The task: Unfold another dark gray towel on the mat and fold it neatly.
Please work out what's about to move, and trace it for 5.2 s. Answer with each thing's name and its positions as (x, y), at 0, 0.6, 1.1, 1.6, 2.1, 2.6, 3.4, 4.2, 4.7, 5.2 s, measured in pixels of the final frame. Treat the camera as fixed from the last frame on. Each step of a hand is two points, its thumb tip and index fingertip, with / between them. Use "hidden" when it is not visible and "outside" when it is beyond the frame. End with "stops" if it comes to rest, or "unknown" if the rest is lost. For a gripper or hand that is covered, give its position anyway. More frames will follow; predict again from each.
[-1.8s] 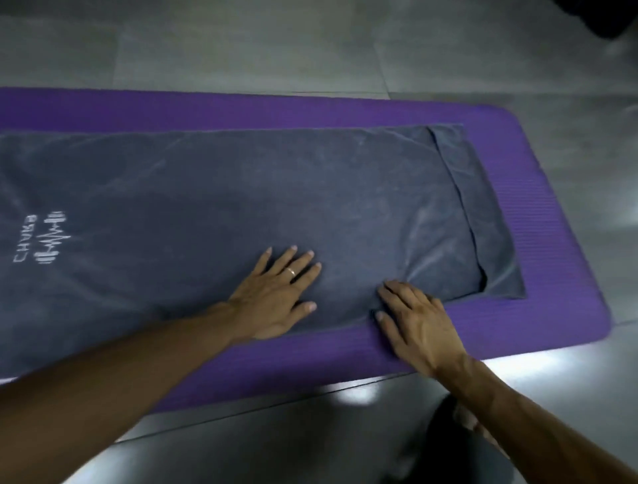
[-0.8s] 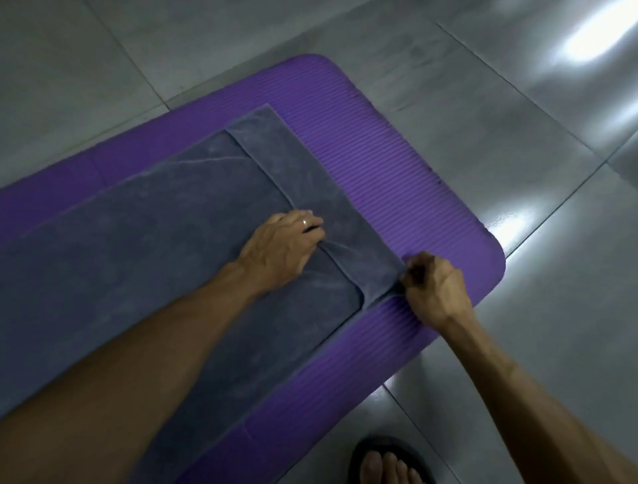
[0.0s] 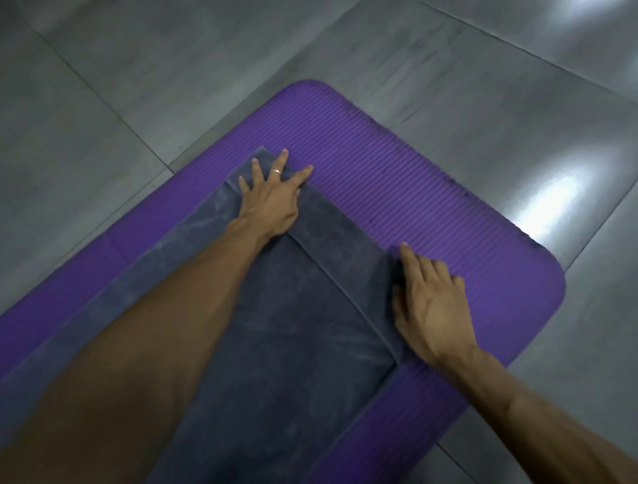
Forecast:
dark gray towel with white logo: (249, 349) (243, 369) outside outside outside outside outside outside outside outside
left hand: (295, 188)/(307, 164) (279, 171)/(278, 162) (99, 315)/(102, 300) outside outside outside outside outside outside outside
right hand: (394, 285)/(402, 256) (399, 273)/(406, 277) (213, 464)/(226, 474) outside outside outside outside outside outside outside

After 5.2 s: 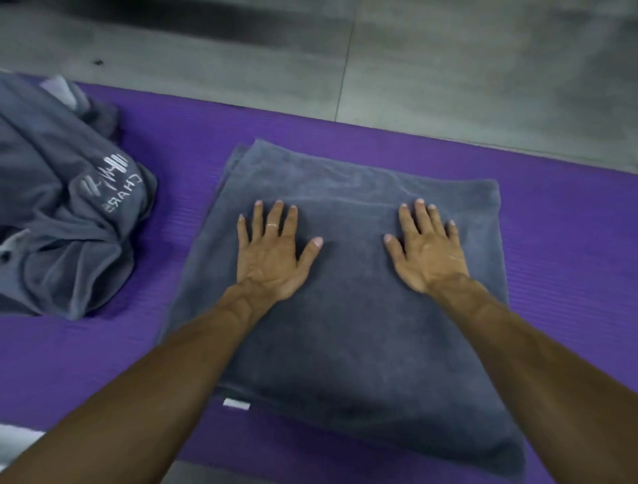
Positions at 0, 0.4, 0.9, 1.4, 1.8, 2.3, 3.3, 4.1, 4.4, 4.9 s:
dark gray towel with white logo: (349, 294) (333, 288) (356, 292) (353, 288) (351, 279) (359, 267) (381, 277) (350, 277) (359, 289) (365, 278)
left hand: (316, 238)/(291, 202) (302, 193)/(280, 154) (400, 203)/(381, 170) (412, 228)/(379, 174) (501, 324)/(452, 276) (442, 323)/(444, 321) (328, 334)/(323, 315) (279, 324)/(278, 288) (331, 293)/(286, 265) (360, 283)/(317, 252)
right hand: (389, 235)/(403, 204) (337, 211)/(338, 180) (421, 203)/(422, 180) (460, 186)/(459, 161) (481, 204)/(469, 182) (488, 230)/(468, 212) (422, 150)/(417, 141) (301, 169)/(300, 142) (301, 261)/(280, 230) (328, 231)/(310, 216)

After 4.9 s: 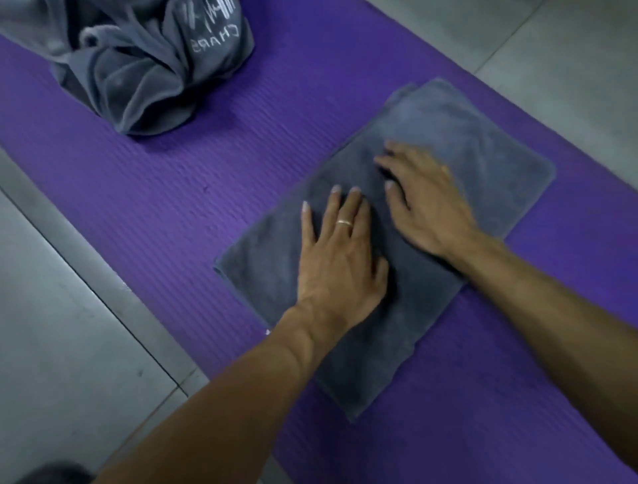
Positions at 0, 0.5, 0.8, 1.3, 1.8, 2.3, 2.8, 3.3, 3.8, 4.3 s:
dark gray towel with white logo: (394, 254) (399, 221) (413, 248) (443, 277) (436, 316) (410, 297) (423, 291) (438, 282) (420, 292) (466, 314)
left hand: (385, 254)/(361, 200) (432, 294)/(389, 213) (413, 323)/(396, 241) (389, 370)/(381, 335) (398, 345)/(383, 361) (326, 290)/(323, 276) (406, 318)/(392, 251) (403, 329)/(383, 257) (328, 393)/(345, 305) (319, 293)/(309, 270)
right hand: (386, 184)/(378, 160) (514, 169)/(544, 149) (566, 239)/(587, 259) (469, 371)/(488, 317) (610, 341)/(604, 334) (549, 233)/(545, 208) (461, 241)/(462, 213) (552, 227)/(569, 188) (516, 281)/(524, 238) (315, 345)/(333, 291)

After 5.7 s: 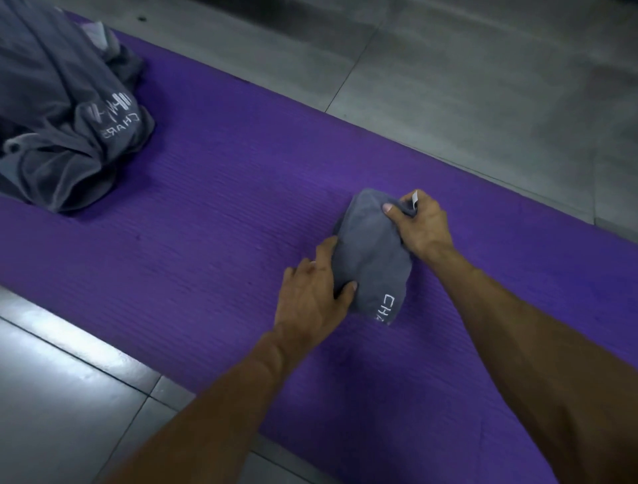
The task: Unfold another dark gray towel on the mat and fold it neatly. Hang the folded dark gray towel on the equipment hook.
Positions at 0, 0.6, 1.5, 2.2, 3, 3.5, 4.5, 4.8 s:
dark gray towel with white logo: (373, 254) (374, 258) (369, 240) (346, 220) hidden hidden hidden hidden
left hand: (354, 281)/(332, 237) (356, 308)/(373, 277) (363, 322)/(378, 271) (310, 220)/(298, 194) unknown
right hand: (386, 203)/(400, 211) (357, 246)/(341, 223) (410, 246)/(394, 210) (373, 231)/(382, 210) unknown

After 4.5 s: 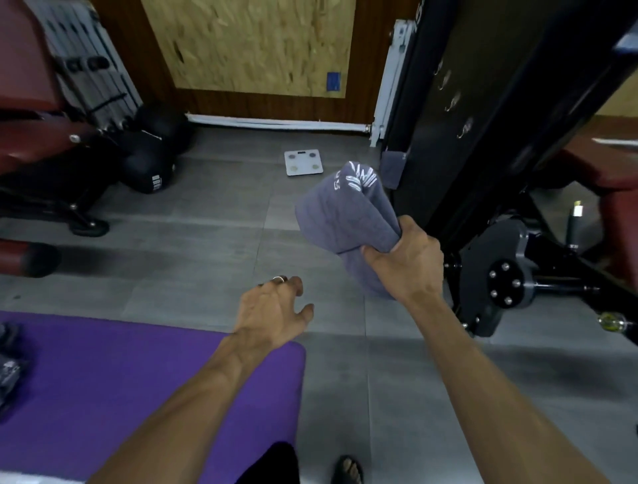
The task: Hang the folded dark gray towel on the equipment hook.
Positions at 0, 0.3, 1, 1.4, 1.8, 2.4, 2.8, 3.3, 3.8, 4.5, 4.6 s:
dark gray towel with white logo: (351, 220) (382, 141) (385, 59) (397, 37) (406, 54) (421, 68) (420, 77) (421, 77) (416, 76) (409, 82) (409, 82)
left hand: (314, 299)/(301, 287) (350, 223)/(337, 215) (379, 74)/(364, 44) (398, 38)/(396, 34) (408, 52)/(414, 53) (434, 66)/(433, 69) (434, 73)/(433, 76) (422, 79)/(434, 80) (422, 78)/(434, 80) (398, 51)/(397, 52) (389, 53)/(388, 51)
right hand: (368, 242)/(388, 240) (395, 164)/(411, 159) (402, 81)/(404, 66) (401, 42)/(403, 36) (419, 61)/(418, 56) (435, 76)/(437, 78) (432, 87)/(429, 87) (422, 83)/(432, 82) (429, 80)/(431, 83) (412, 38)/(417, 38) (402, 37)/(406, 35)

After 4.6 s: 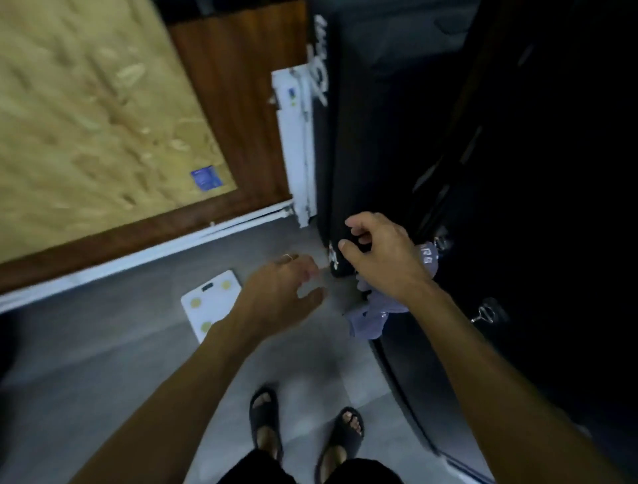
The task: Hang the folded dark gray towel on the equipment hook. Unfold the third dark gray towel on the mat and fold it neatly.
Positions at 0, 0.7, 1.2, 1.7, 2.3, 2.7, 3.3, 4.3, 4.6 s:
left hand: (325, 290)/(316, 276) outside outside unknown
right hand: (341, 240)/(345, 220) outside outside unknown

